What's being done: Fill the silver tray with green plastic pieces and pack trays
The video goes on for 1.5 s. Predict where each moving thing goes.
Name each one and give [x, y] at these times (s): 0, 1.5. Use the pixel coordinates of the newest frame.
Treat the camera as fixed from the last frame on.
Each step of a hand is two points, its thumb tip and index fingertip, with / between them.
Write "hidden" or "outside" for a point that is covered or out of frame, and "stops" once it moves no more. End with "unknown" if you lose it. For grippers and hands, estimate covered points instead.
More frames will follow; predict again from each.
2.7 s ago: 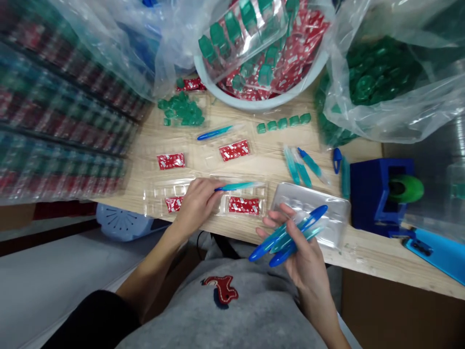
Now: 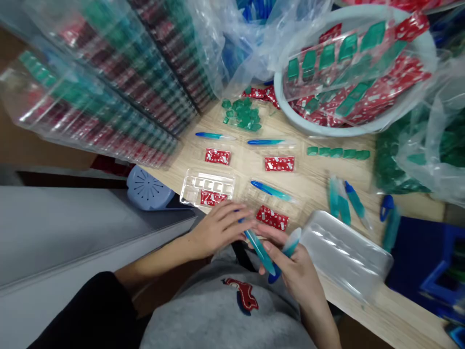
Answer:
blue and teal pen: [257, 246] [212, 176]
blue and teal pen: [286, 255] [415, 232]
left hand: [243, 234]/[256, 224] [193, 182]/[203, 172]
right hand: [266, 240]/[258, 226] [395, 231]/[412, 206]

